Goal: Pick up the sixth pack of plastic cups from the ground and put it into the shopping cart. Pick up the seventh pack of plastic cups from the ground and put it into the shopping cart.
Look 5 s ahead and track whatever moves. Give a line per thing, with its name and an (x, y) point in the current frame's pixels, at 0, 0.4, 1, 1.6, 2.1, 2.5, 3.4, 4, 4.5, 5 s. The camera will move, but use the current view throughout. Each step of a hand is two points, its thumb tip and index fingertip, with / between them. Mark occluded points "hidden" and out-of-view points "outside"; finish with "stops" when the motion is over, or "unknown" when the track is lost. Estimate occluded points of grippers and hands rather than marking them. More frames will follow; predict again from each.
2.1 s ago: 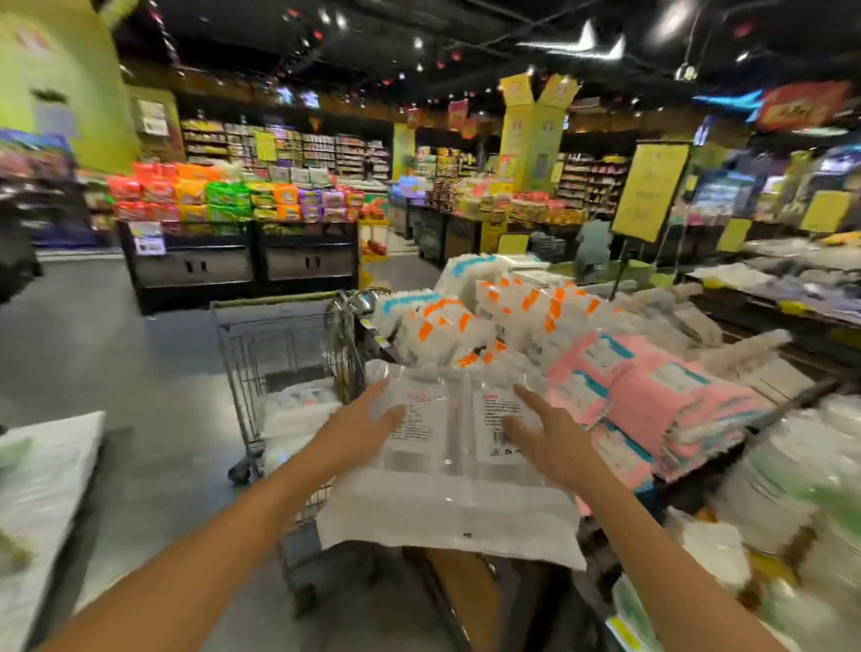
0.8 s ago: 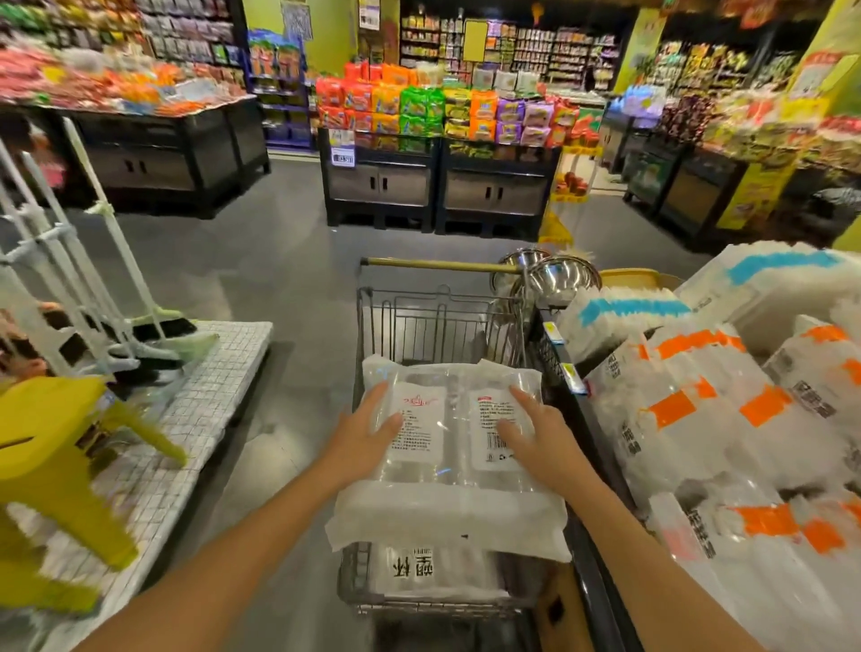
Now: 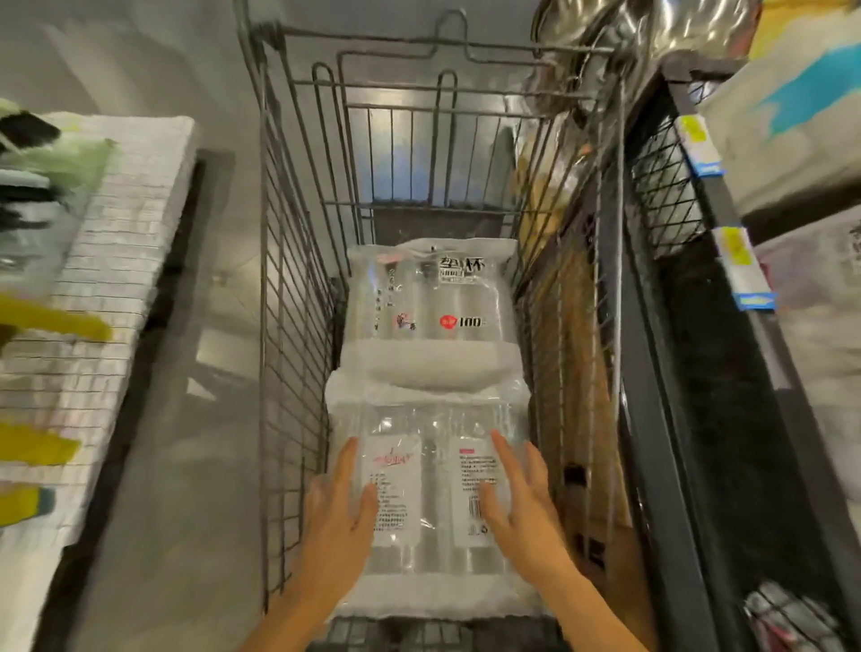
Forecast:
clear pack of plastic cups: (430, 495) (429, 497) (442, 404) stops
left hand: (374, 484)/(358, 437) (378, 482)/(358, 434) (603, 217)/(537, 144) unknown
right hand: (481, 484)/(494, 434) (488, 478)/(503, 424) (809, 221)/(794, 205) unknown

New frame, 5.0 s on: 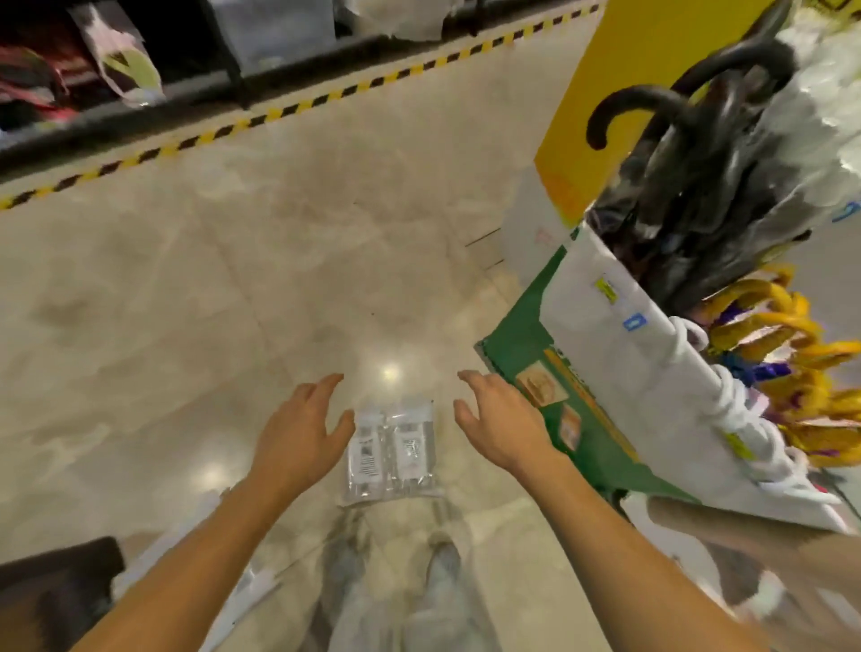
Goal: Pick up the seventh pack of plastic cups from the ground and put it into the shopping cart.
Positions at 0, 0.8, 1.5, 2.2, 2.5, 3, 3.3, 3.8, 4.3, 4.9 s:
clear pack of plastic cups: (391, 453) (390, 449) (394, 377) (859, 67) outside hidden hidden hidden hidden hidden
left hand: (350, 411)/(338, 375) (367, 442)/(357, 424) (361, 361)/(351, 331) outside unknown
right hand: (456, 398)/(460, 371) (409, 438)/(413, 415) (428, 359)/(434, 329) outside unknown

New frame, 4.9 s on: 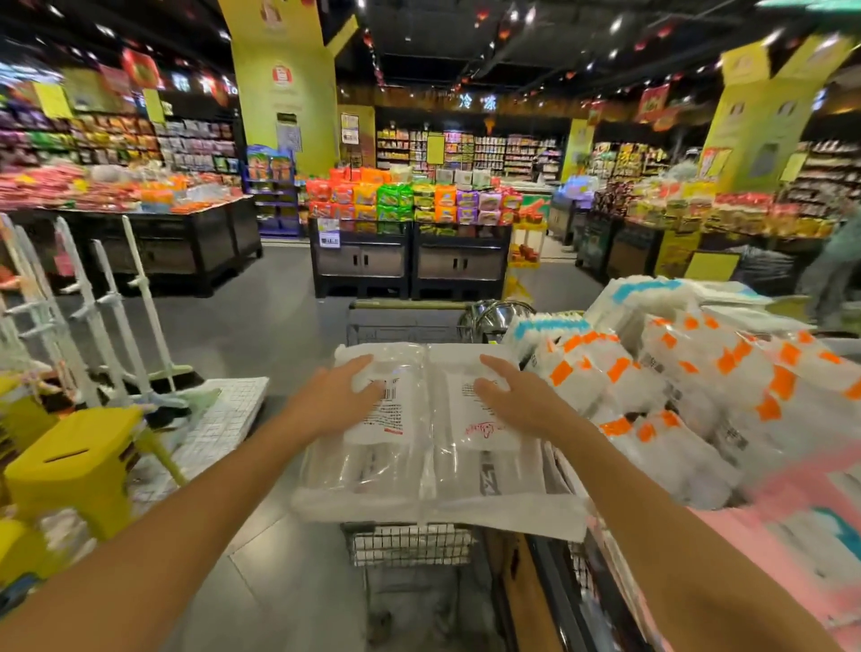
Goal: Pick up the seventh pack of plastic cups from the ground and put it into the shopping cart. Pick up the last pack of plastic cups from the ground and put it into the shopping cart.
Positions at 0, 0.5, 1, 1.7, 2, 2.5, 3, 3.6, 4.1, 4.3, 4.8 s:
clear pack of plastic cups: (430, 436) (423, 347) (413, 403) (417, 448) (418, 443) (421, 388) (421, 388) hidden hidden hidden hidden
left hand: (383, 379)/(371, 351) (389, 329)/(379, 313) (391, 399)/(383, 385) (396, 441)/(388, 426) (397, 437)/(389, 424) (416, 358)/(409, 358) (464, 317)/(465, 310) (604, 395)/(625, 385) outside unknown
right hand: (476, 377)/(481, 355) (455, 328)/(459, 314) (438, 399)/(443, 384) (437, 438)/(439, 422) (437, 434)/(440, 420) (457, 361)/(462, 359) (506, 316)/(515, 316) (659, 424)/(689, 438) unknown

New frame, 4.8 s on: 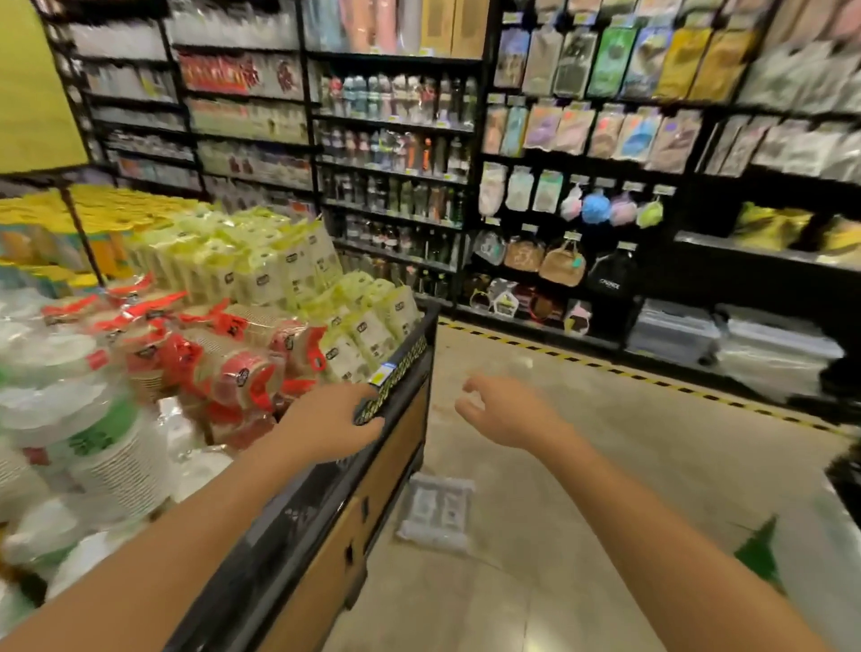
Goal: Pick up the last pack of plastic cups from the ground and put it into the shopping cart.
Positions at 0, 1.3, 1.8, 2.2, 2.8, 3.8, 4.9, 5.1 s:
clear pack of plastic cups: (437, 512) (437, 512) (437, 512) (437, 512) (445, 502) (586, 303) outside outside
left hand: (385, 415)/(380, 387) (475, 368)/(470, 363) (443, 445)/(437, 432) (431, 490)/(424, 476) (434, 485)/(431, 474) (563, 278)/(562, 267) (839, 307)/outside outside
right hand: (458, 398)/(466, 388) (506, 362)/(510, 363) (477, 444)/(480, 442) (458, 492)/(464, 486) (464, 495)/(471, 484) (618, 290)/(627, 281) outside outside

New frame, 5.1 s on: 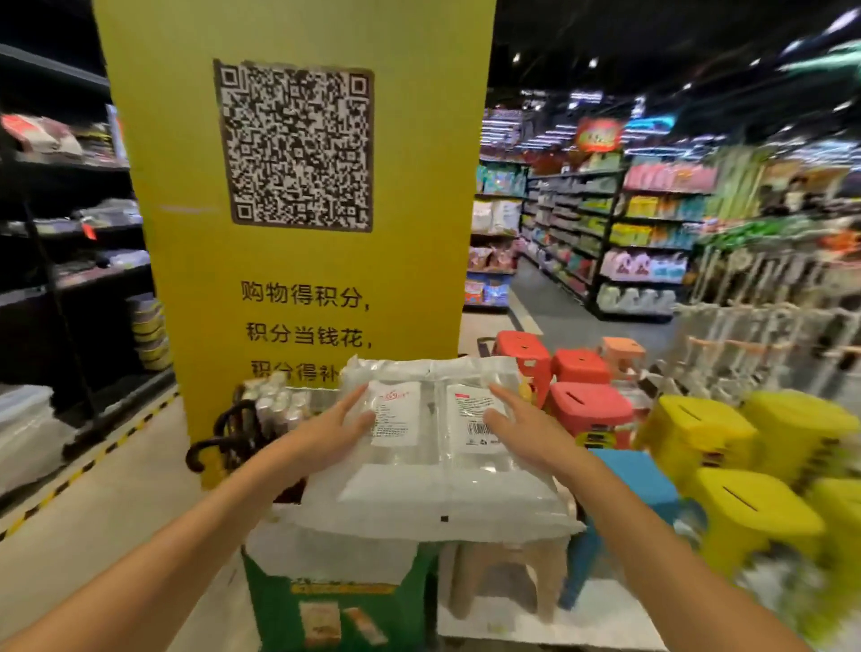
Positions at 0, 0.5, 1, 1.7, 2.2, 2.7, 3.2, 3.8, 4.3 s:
clear pack of plastic cups: (433, 446) (658, 484) outside outside outside hidden outside outside outside
left hand: (373, 410)/(362, 381) (613, 419)/(608, 395) outside outside outside outside outside outside outside
right hand: (479, 409)/(482, 383) (737, 467)/(753, 445) outside unknown

